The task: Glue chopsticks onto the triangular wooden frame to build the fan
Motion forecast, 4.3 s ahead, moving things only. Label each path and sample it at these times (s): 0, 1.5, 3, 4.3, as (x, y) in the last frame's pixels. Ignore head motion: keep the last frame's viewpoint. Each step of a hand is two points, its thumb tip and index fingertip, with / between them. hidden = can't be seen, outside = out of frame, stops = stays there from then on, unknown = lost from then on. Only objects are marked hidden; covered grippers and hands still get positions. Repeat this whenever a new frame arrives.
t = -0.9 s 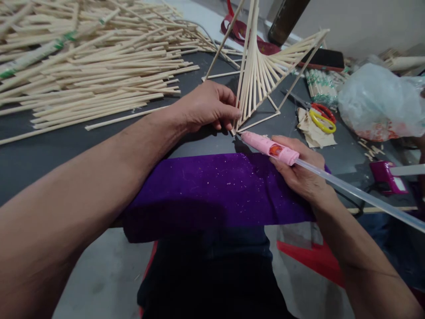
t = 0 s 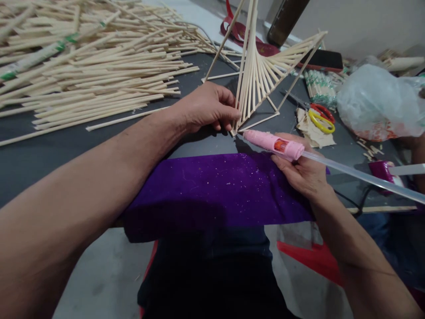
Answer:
pink hot glue gun: (275, 144) (272, 147) (279, 146) (294, 141)
left hand: (239, 120)/(238, 117) (239, 121)/(238, 117) (239, 120)/(237, 118) (230, 65)/(226, 62)
right hand: (274, 158)/(275, 140) (273, 160)/(273, 141) (276, 159)/(277, 141) (291, 156)/(289, 137)

